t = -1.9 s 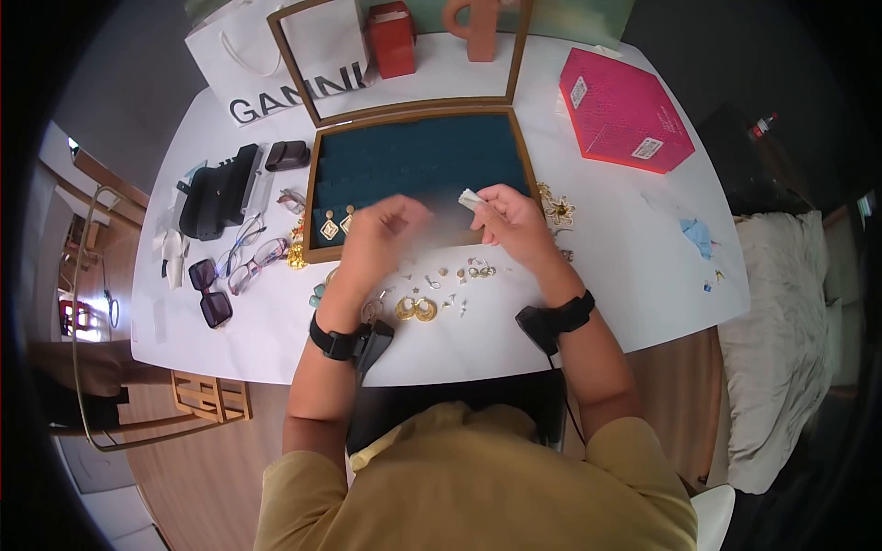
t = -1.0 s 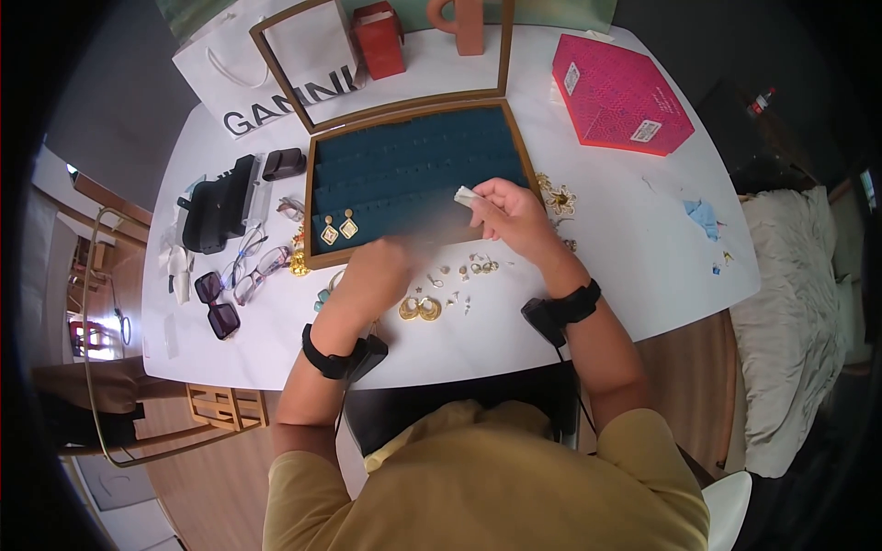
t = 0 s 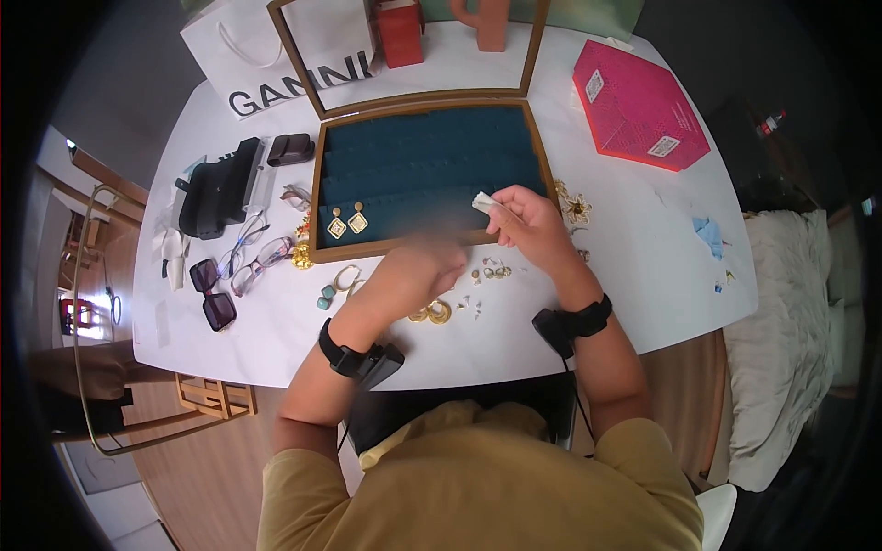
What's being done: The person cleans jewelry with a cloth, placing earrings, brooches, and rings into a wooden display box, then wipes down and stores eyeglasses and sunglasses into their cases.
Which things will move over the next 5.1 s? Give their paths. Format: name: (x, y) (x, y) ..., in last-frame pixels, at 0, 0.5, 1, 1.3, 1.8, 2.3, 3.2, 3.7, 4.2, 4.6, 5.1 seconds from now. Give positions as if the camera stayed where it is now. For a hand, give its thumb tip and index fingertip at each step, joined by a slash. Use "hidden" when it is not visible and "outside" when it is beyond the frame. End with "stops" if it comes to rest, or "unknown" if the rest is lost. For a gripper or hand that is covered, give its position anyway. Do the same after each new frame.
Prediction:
small white folded cloth: (484, 202) (465, 234) (469, 231) (472, 224) (474, 219) (474, 218) (474, 216) (473, 216) (473, 218) (474, 214) (477, 211)
small stud earring: hidden hidden hidden (454, 238) (406, 210) (362, 186) (373, 197) (379, 204) stops
left hand: (457, 269)/(457, 261) (443, 236)/(447, 229) (446, 237)/(452, 237) (446, 237)/(452, 239) (441, 242)/(448, 235) (358, 184)/(364, 179) (369, 203)/(366, 194) (374, 210)/(370, 193) (376, 205)/(374, 194) (377, 205)/(374, 190) (381, 212)/(379, 189)
right hand: (491, 208)/(489, 208) (469, 239)/(474, 232) (472, 241)/(478, 235) (475, 236)/(480, 230) (478, 226)/(484, 224) (477, 225)/(483, 225) (479, 223)/(484, 224) (478, 224)/(483, 224) (478, 225)/(483, 225) (479, 222)/(484, 221) (481, 218)/(484, 218)

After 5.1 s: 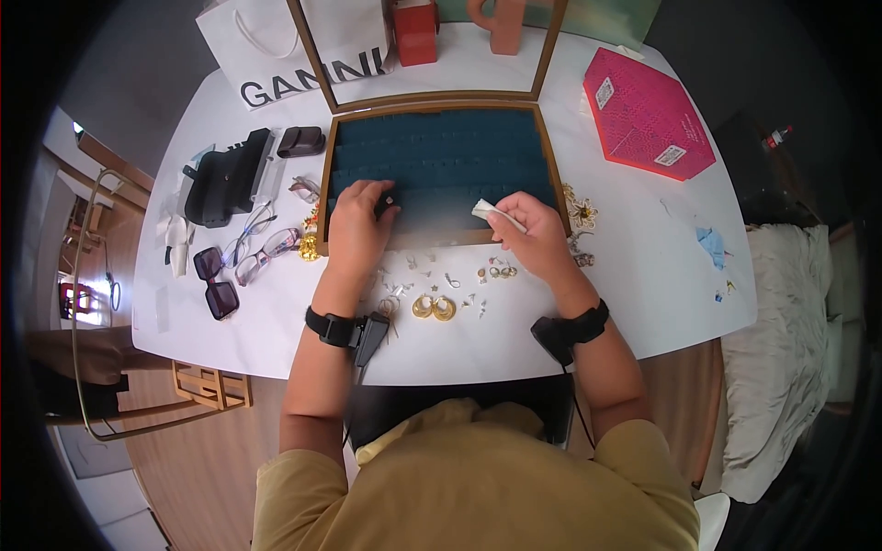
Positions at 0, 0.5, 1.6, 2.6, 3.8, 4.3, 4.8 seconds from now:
small stud earring: (481, 273) hidden hidden hidden (396, 191) (400, 199) (401, 198)
left hand: (391, 208)/(390, 184) (481, 285)/(493, 274) (465, 236)/(466, 232) (457, 229)/(469, 222) (398, 198)/(395, 182) (398, 206)/(399, 186) (396, 204)/(396, 195)

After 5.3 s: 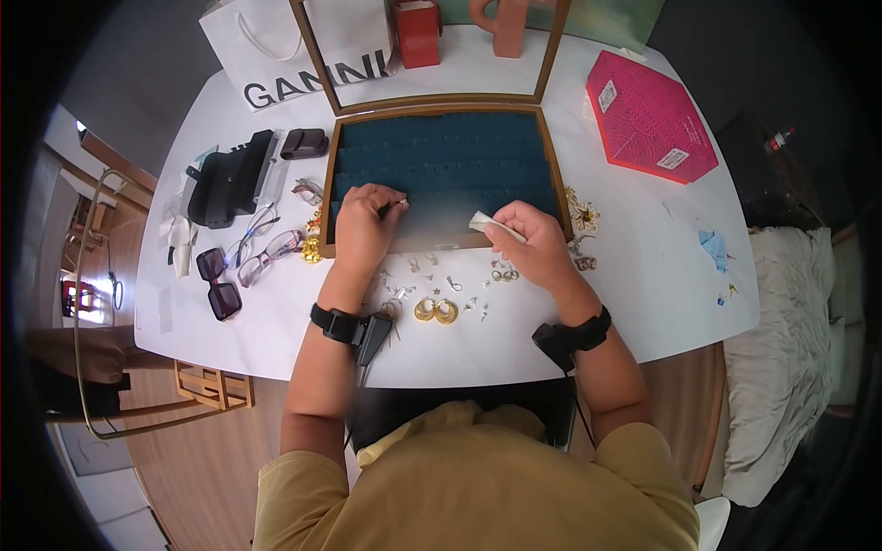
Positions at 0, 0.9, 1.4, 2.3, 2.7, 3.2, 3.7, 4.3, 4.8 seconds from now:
small white folded cloth: (486, 218) (493, 209) (494, 208) (494, 207) (496, 206) (487, 222) (506, 199) (500, 203) (499, 203)
small pearl hoop earring: (496, 274) (496, 274) hidden hidden hidden hidden hidden (410, 188) (423, 201)
left hand: (400, 207)/(399, 197) (463, 257)/(467, 250) (497, 281)/(509, 271) (502, 283)/(503, 279) (469, 217)/(474, 226) (463, 207)/(473, 223) (473, 219)/(473, 227) (409, 191)/(402, 188) (415, 210)/(416, 200)

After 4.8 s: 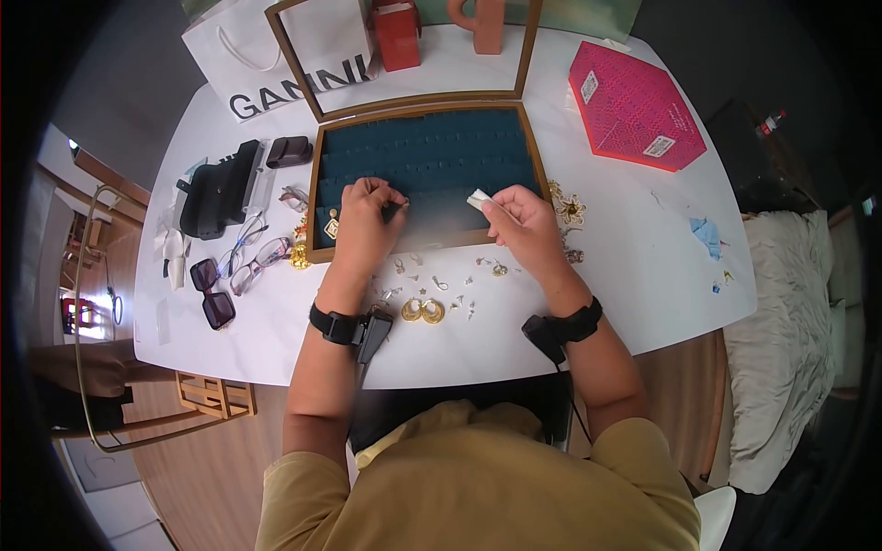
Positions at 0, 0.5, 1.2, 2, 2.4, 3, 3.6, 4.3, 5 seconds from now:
small white folded cloth: (480, 200) (479, 200) (483, 196) (476, 205) (477, 207) (486, 196) (482, 198) (488, 200) (492, 223)
small pearl hoop earring: (499, 270) (499, 270) (501, 269) (467, 218) (470, 226) (474, 233) (470, 226) (466, 216) hidden
left hand: (398, 212)/(398, 202) (397, 212)/(397, 202) (494, 280)/(496, 272) (446, 212)/(456, 218) (457, 220)/(463, 226) (459, 233)/(462, 236) (480, 278)/(481, 273) (454, 215)/(458, 217) (462, 226)/(461, 225)
right hand: (485, 207)/(489, 211) (485, 206)/(489, 210) (489, 201)/(491, 206) (483, 212)/(486, 213) (482, 216)/(485, 217) (490, 204)/(494, 206) (488, 205)/(492, 209) (490, 206)/(482, 201) (471, 231)/(481, 226)

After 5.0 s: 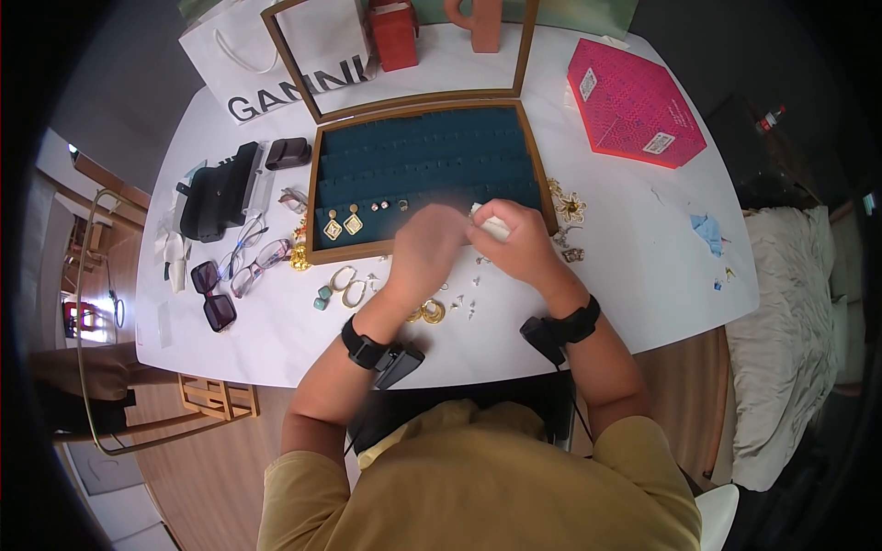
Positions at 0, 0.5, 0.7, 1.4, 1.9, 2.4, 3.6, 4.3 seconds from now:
small white folded cloth: (491, 222) (495, 217) (495, 216) (492, 220) (494, 208) (495, 208) (496, 213) (502, 205)
left hand: (461, 226)/(460, 224) (414, 204)/(416, 199) (415, 204)/(418, 199) (461, 228)/(464, 216) (439, 208)/(441, 197) (444, 210)/(446, 195) (463, 219)/(462, 207) (453, 208)/(453, 200)
right hand: (470, 230)/(480, 225) (475, 220)/(484, 218) (474, 219)/(483, 216) (471, 223)/(472, 224) (486, 205)/(483, 207) (484, 206)/(483, 209) (475, 217)/(470, 201) (488, 208)/(491, 202)

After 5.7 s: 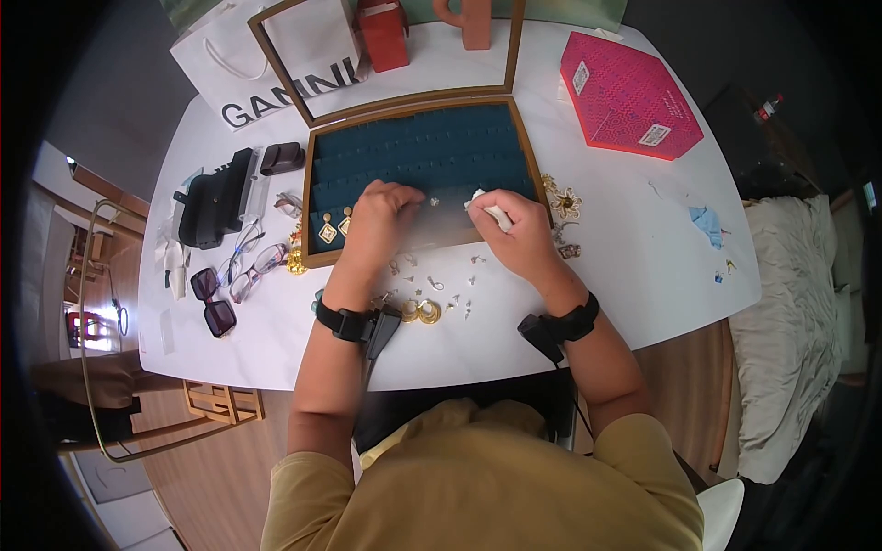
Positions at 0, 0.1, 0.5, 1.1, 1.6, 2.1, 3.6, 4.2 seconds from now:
small white folded cloth: (489, 211) (489, 211) (483, 221) (481, 215) (483, 208) (477, 202) (474, 211) (466, 263)
left hand: (414, 207)/(419, 197) (415, 208)/(421, 195) (415, 210)/(418, 189) (452, 227)/(455, 218) (453, 270)/(455, 269) (427, 270)/(431, 266) (433, 207)/(438, 196) (442, 268)/(454, 253)
right hand: (475, 212)/(478, 209) (474, 212)/(477, 209) (466, 226)/(467, 223) (468, 216)/(468, 219) (488, 193)/(475, 195) (478, 203)/(476, 189) (474, 210)/(470, 199) (454, 255)/(450, 252)

